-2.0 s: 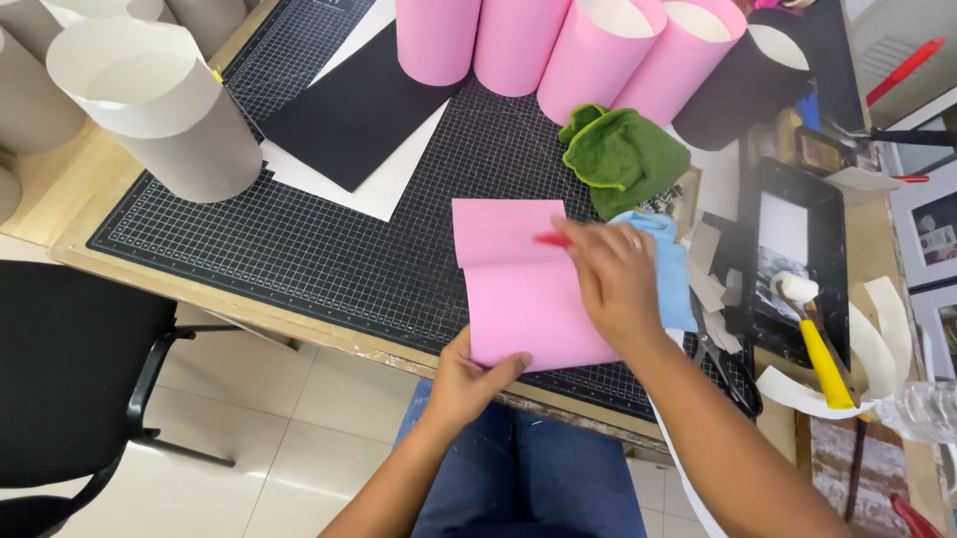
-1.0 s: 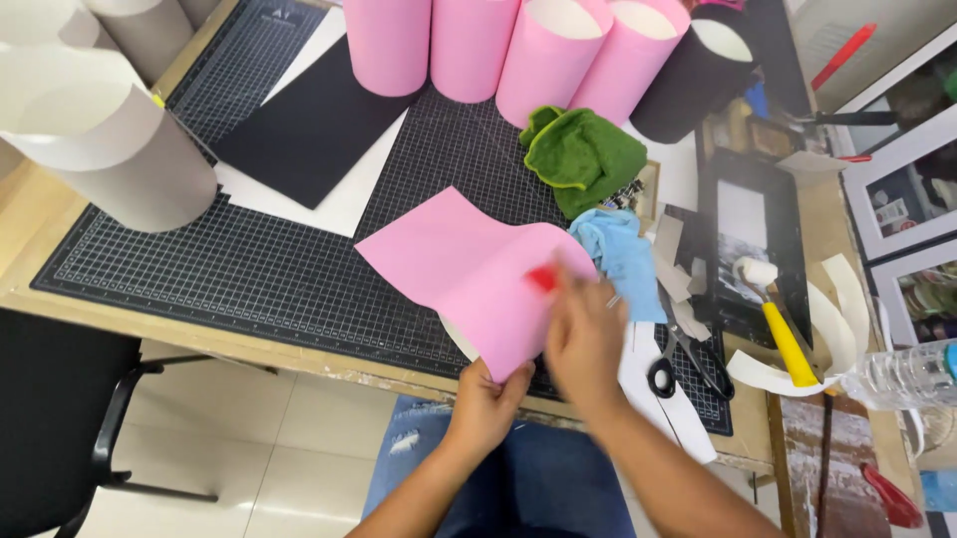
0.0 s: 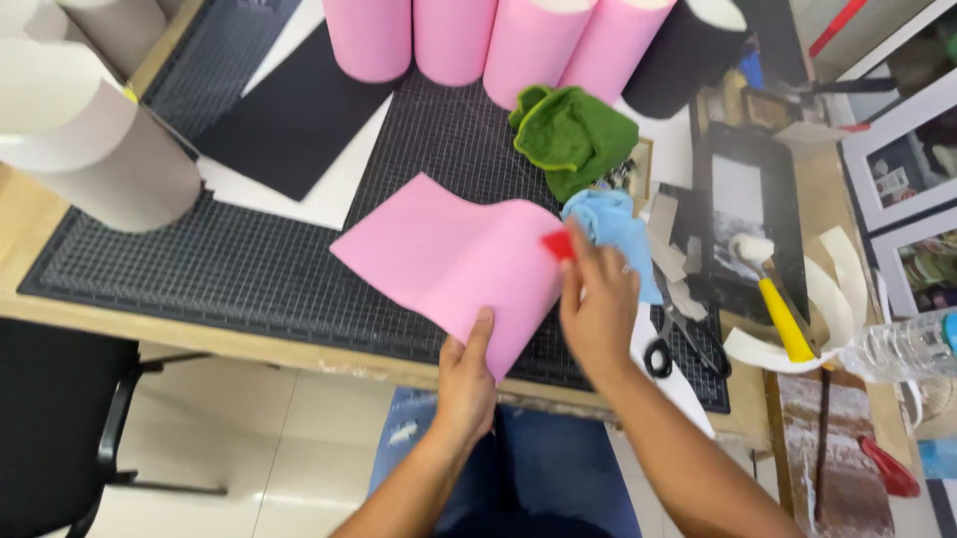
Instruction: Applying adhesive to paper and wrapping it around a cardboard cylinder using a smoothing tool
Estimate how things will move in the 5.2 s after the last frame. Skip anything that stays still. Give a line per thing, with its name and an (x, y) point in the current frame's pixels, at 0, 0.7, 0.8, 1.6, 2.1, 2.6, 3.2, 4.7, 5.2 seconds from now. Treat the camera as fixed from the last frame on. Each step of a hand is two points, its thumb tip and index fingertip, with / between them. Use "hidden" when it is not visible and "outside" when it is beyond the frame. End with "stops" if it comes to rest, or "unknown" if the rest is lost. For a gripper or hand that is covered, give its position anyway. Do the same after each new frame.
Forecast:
red plastic smoothing tool: (559, 245) (526, 279) (498, 310) (492, 285) (506, 324) (463, 263) (458, 276) (474, 197) (477, 313)
left hand: (481, 303)/(490, 300) (473, 314)/(485, 296) (466, 314)/(486, 299) (509, 346)/(508, 335) (505, 346)/(496, 326) (498, 356)/(495, 337) (500, 354)/(490, 331) (489, 349)/(476, 320) (504, 346)/(500, 317)
right hand: (559, 275)/(561, 229) (544, 299)/(538, 254) (532, 323)/(513, 275) (522, 279)/(494, 276) (530, 314)/(512, 307) (483, 253)/(464, 250) (485, 268)/(464, 263) (492, 210)/(481, 184) (508, 317)/(500, 281)

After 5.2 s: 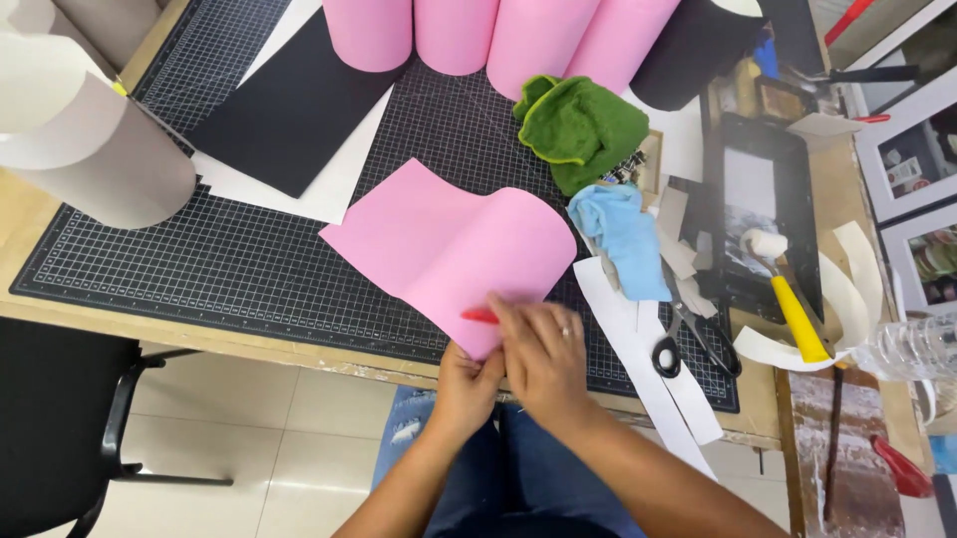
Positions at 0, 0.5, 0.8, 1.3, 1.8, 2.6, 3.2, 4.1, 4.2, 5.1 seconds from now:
cardboard cylinder with pink paper wrap: (481, 266) (484, 270) (481, 276) (473, 271) (467, 279) (473, 274) (476, 276) (469, 279) (472, 269) (478, 271)
red plastic smoothing tool: (483, 317) (565, 217) (589, 265) (510, 297) (552, 259) (490, 318) (508, 299) (560, 251) (519, 296) (551, 250)
left hand: (510, 348)/(506, 318) (514, 348)/(513, 332) (509, 336)/(513, 317) (465, 319)/(474, 298) (486, 326)/(485, 306) (491, 335)/(500, 326) (500, 341)/(510, 330) (502, 335)/(506, 314) (502, 336)/(507, 319) (500, 342)/(501, 322)
right hand: (514, 321)/(506, 284) (571, 249)/(570, 228) (588, 272)/(602, 238) (530, 306)/(519, 278) (557, 275)/(558, 238) (526, 327)/(512, 285) (534, 309)/(521, 274) (557, 272)/(562, 240) (534, 307)/(536, 275) (552, 269)/(553, 238)

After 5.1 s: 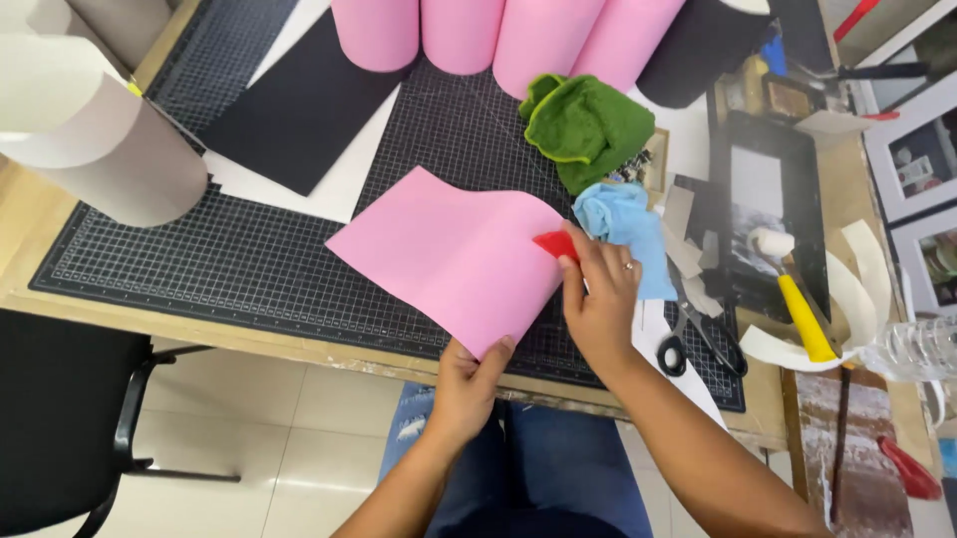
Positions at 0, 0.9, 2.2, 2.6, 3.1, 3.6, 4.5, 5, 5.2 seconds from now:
cardboard cylinder with pink paper wrap: (484, 266) (482, 261) (508, 296) (515, 303) (490, 291) (493, 288) (487, 292) (475, 275) (479, 275)
red plastic smoothing tool: (558, 245) (517, 311) (463, 269) (467, 261) (565, 289) (590, 253) (527, 237) (555, 265) (570, 243)
left hand: (507, 336)/(508, 317) (508, 326)/(485, 299) (503, 376)/(493, 356) (504, 386)/(497, 380) (504, 370)/(496, 353) (494, 364)/(490, 378) (494, 365)/(480, 380) (493, 345)/(483, 331) (500, 346)/(493, 329)
right hand: (558, 264)/(559, 233) (540, 312)/(522, 295) (478, 267)/(470, 258) (487, 262)/(469, 251) (573, 303)/(572, 265) (597, 270)/(591, 245) (551, 241)/(528, 225) (569, 275)/(570, 233) (569, 265)/(570, 226)

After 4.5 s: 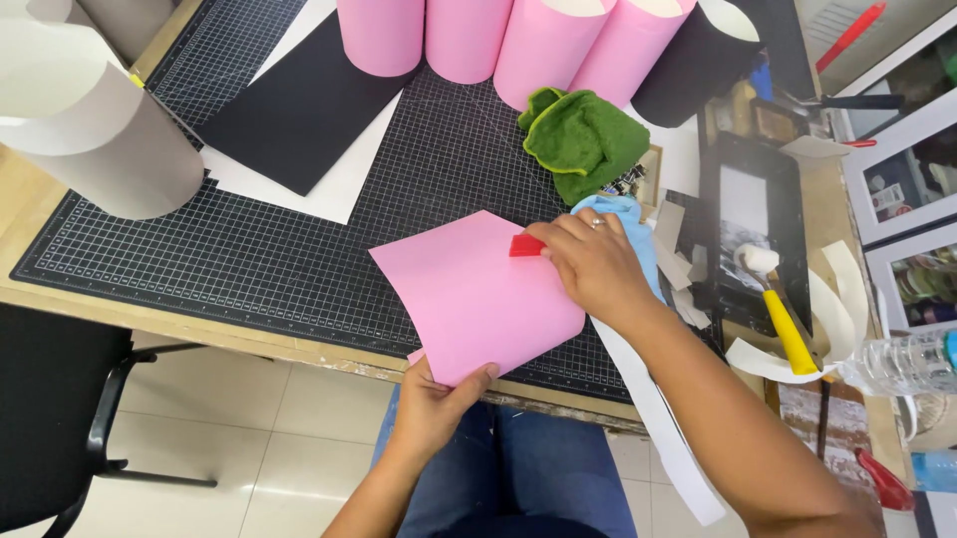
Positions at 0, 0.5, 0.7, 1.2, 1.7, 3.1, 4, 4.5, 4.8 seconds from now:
cardboard cylinder with pink paper wrap: (487, 297) (476, 280) (479, 281) (488, 264) (480, 273) (481, 265) (471, 260) (480, 269) (484, 279)
red plastic smoothing tool: (528, 245) (556, 273) (571, 252) (494, 298) (596, 264) (559, 303) (548, 285) (549, 297) (543, 245)
left hand: (491, 369)/(477, 384) (491, 349)/(481, 335) (498, 351)/(491, 334) (504, 358)/(503, 358) (494, 340)/(486, 323) (471, 313)/(450, 295) (461, 300)/(437, 287) (479, 330)/(461, 311) (489, 347)/(476, 328)
right hand: (552, 250)/(530, 233) (569, 283)/(572, 243) (569, 274)/(572, 236) (530, 316)/(515, 271) (600, 273)/(613, 243) (572, 306)/(564, 292) (562, 292)/(552, 282) (566, 297)/(553, 285) (562, 250)/(543, 241)

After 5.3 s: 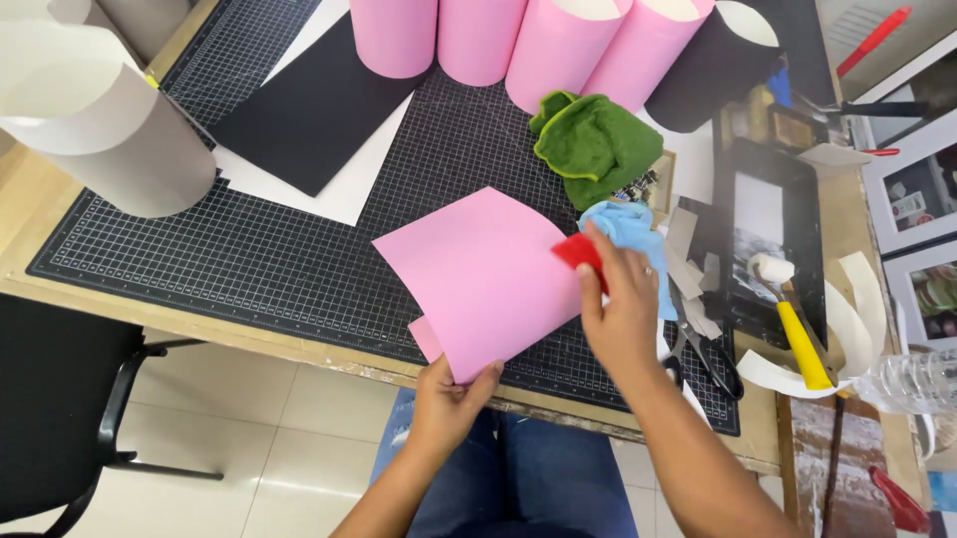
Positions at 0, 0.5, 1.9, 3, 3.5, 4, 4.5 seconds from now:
cardboard cylinder with pink paper wrap: (493, 284) (495, 275) (510, 267) (492, 266) (510, 264) stops
red plastic smoothing tool: (579, 254) (573, 258) (576, 262) (580, 245) (553, 270) (541, 285) (614, 236)
left hand: (497, 368)/(485, 376) (518, 363)/(513, 353) (534, 363)/(523, 376) (528, 356)/(521, 337) (536, 357)/(533, 361) (533, 362)/(532, 354) (534, 355)/(536, 343)
right hand: (585, 267)/(589, 227) (580, 300)/(580, 249) (581, 288)/(589, 246) (579, 277)/(580, 240) (567, 291)/(570, 246) (558, 298)/(562, 253) (612, 252)/(627, 211)

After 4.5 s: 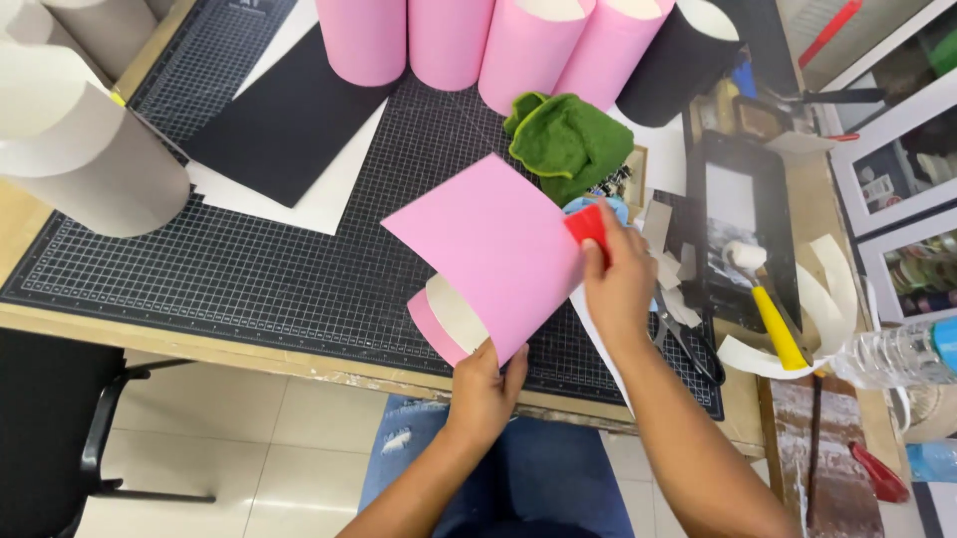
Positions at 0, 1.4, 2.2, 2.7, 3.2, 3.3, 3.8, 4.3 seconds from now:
cardboard cylinder with pink paper wrap: (490, 260) (473, 261) (478, 256) (466, 261) (479, 254) (481, 255) (461, 256) (470, 263)
red plastic smoothing tool: (588, 227) (548, 254) (490, 302) (461, 249) (432, 274) (446, 301) (529, 227) (549, 235)
left hand: (516, 348)/(518, 337) (519, 345)/(517, 341) (485, 325)/(471, 302) (477, 336)/(469, 318) (479, 341)/(475, 322) (479, 341)/(474, 319) (477, 315)/(467, 294) (499, 334)/(493, 307)
right hand: (587, 243)/(598, 202) (545, 278)/(554, 240) (516, 299)/(492, 286) (480, 255)/(462, 243) (461, 275)/(437, 266) (474, 297)/(449, 288) (535, 239)/(538, 200) (539, 259)/(543, 228)

